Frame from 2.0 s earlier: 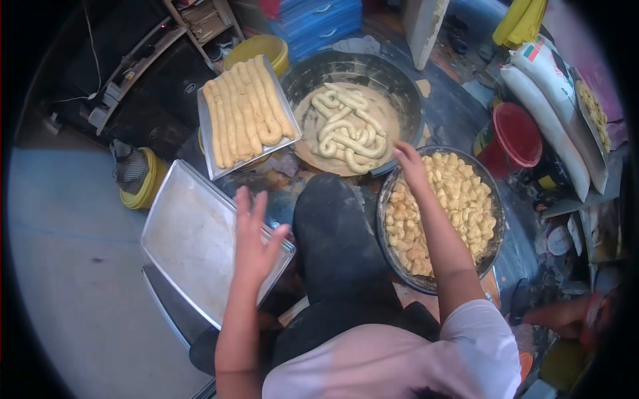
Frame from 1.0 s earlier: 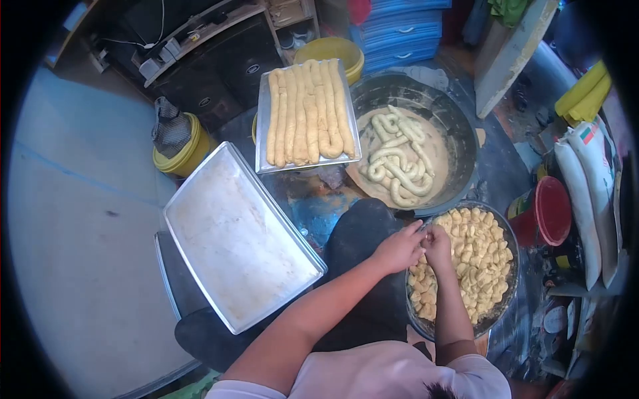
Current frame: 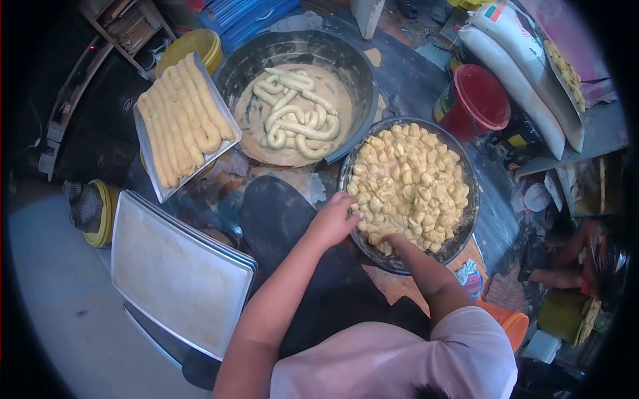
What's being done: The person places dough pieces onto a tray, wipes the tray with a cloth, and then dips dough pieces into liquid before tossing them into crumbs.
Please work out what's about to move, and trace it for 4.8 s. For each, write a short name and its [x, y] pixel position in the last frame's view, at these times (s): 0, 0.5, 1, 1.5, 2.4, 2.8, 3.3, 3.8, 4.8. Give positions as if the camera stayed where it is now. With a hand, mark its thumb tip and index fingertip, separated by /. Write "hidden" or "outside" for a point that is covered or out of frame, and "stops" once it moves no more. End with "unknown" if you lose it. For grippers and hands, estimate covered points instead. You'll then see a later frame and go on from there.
left hand: [361, 214]/[356, 198] [354, 197]/[350, 187] [348, 199]/[345, 189] [345, 193]/[338, 186] [354, 192]/[342, 191] [347, 189]/[335, 189] [356, 192]/[345, 193] [359, 191]/[348, 193] [353, 186]/[345, 188]
right hand: [378, 236]/[386, 236] [375, 176]/[385, 161] [376, 223]/[376, 219] [368, 232]/[361, 214] [367, 198]/[362, 186] [404, 157]/[406, 148] [382, 157]/[386, 141] [382, 168]/[386, 154] [365, 187]/[369, 170]

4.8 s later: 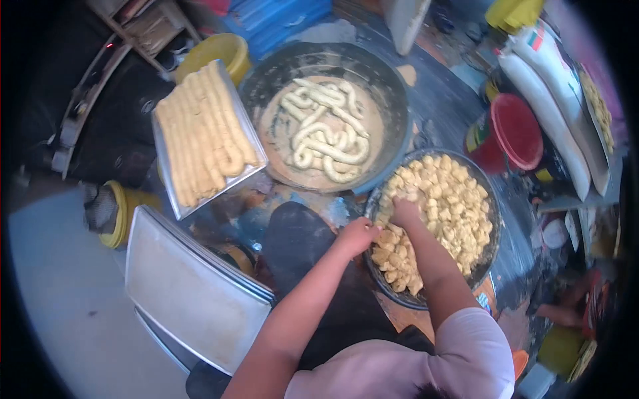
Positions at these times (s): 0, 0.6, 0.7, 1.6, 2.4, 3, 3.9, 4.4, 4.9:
stack of metal baking trays: [196, 289] [196, 284] [199, 283] [198, 283] [165, 297] [203, 371] [195, 366] [182, 351] [187, 363]
left hand: [380, 226]/[370, 224] [156, 313]/[150, 311] [165, 323]/[171, 320] [159, 329]/[169, 310] [126, 341]/[137, 327] outside [183, 351]/[157, 332] [175, 339]/[152, 320] [177, 353]/[152, 335]
right hand: [390, 219]/[396, 201] [199, 249]/[202, 223] [186, 253]/[197, 227] [183, 246]/[194, 243] [149, 264]/[160, 259] [168, 343]/[178, 333] [187, 288]/[193, 275] [232, 304]/[239, 296] [172, 263]/[173, 271]

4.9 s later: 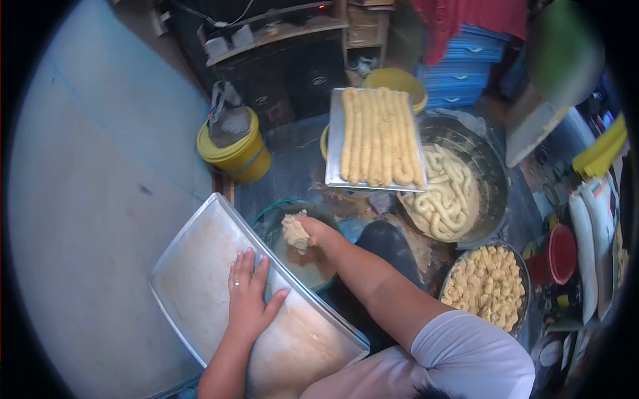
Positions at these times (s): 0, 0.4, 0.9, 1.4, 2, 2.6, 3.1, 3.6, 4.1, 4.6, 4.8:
stack of metal baking trays: [254, 309] [260, 318] [258, 312] [258, 312] [258, 312] [258, 312] [258, 312] [258, 312] [258, 312] [252, 302] [248, 293]
left hand: [287, 290]/[264, 257] [236, 268]/[253, 247] [298, 199]/[322, 193] [493, 261]/[489, 265] [471, 315]/[482, 294] [469, 308]/[479, 293] [468, 304]/[479, 287] [437, 212]/[432, 184] [320, 205]/[310, 200] [299, 243]/[280, 243] [298, 244]/[283, 244]
right hand: [287, 213]/[283, 220] [282, 183]/[279, 191] [351, 144]/[344, 150] [506, 262]/[502, 262] [520, 284]/[517, 282] [532, 263]/[529, 261] [510, 299]/[509, 295] [468, 256]/[479, 237] [274, 254]/[263, 256] [291, 247]/[291, 244] [311, 252]/[313, 247]

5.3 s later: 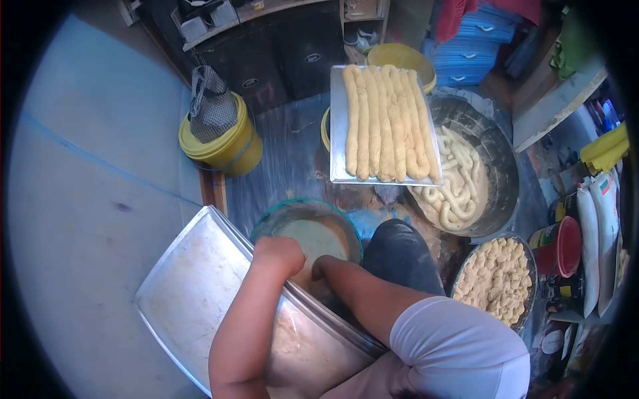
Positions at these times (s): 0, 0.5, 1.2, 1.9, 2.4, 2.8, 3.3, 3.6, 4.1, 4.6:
stack of metal baking trays: [250, 317] [264, 346] [277, 346] stops
left hand: [306, 256]/[289, 255] [317, 254]/[300, 248] [345, 231]/[332, 226] [353, 229]/[342, 224] [450, 253]/[435, 244] [510, 326]/[516, 302] [502, 325]/[507, 305] [503, 323]/[506, 302] [502, 304]/[506, 280] [318, 250]/[307, 238]
right hand: [307, 274]/[307, 278] [296, 208]/[292, 215] [334, 181]/[329, 190] [352, 184]/[347, 195] [484, 208]/[478, 213] [536, 288]/[533, 283] [533, 310]/[531, 306] [553, 285]/[551, 282] [548, 243]/[553, 231] [328, 244]/[315, 227]

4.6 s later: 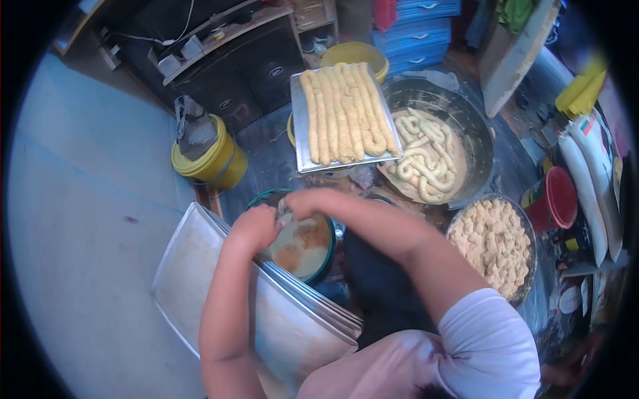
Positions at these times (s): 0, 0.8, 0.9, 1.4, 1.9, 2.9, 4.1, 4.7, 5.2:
stack of metal baking trays: [250, 304] [251, 288] [253, 289] [250, 291] [250, 291] [250, 291] [251, 285] [248, 300] [248, 300]
left hand: [282, 222]/[274, 215] [274, 223]/[269, 225] [273, 224]/[269, 224] [292, 222]/[289, 206] [381, 203]/[378, 185] [284, 200]/[276, 193] [262, 214]/[254, 207] [169, 317]/[154, 316] [196, 351]/[211, 333]
right hand: [297, 222]/[286, 210] [282, 260]/[283, 261] [273, 250]/[273, 252] [392, 92]/[385, 90] [441, 110]/[442, 108] [311, 150]/[303, 144] [262, 244]/[258, 249] [256, 222]/[251, 220] [252, 217]/[250, 216]

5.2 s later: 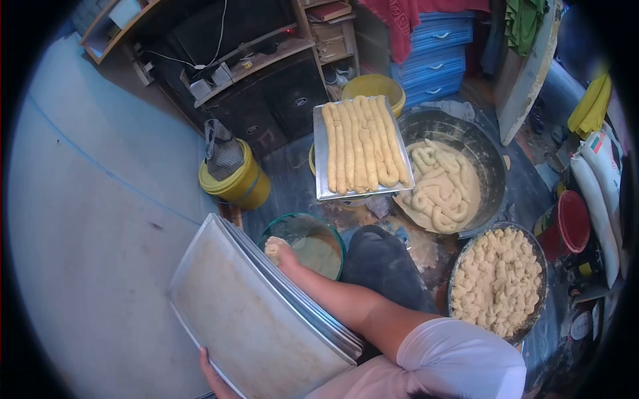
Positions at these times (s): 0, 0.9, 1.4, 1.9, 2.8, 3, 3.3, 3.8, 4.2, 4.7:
stack of metal baking trays: [260, 311] [280, 278] [296, 272] [300, 274] [302, 270] [295, 270] stops
left hand: [204, 348]/[220, 336] [217, 295]/[230, 291] [238, 282]/[254, 279] [241, 283]/[254, 279] [254, 278]/[266, 271] [247, 264]/[232, 259] [423, 223]/[417, 197] [435, 225]/[434, 211] [437, 229]/[436, 217] [456, 244]/[455, 233]
right hand: [271, 238]/[269, 236] [308, 208]/[306, 205] [321, 202]/[319, 201] [333, 196]/[334, 194] [418, 145]/[416, 141] [450, 131]/[446, 128] [445, 122]/[443, 118] [471, 167]/[469, 165] [484, 181]/[483, 176] [523, 254]/[522, 249]

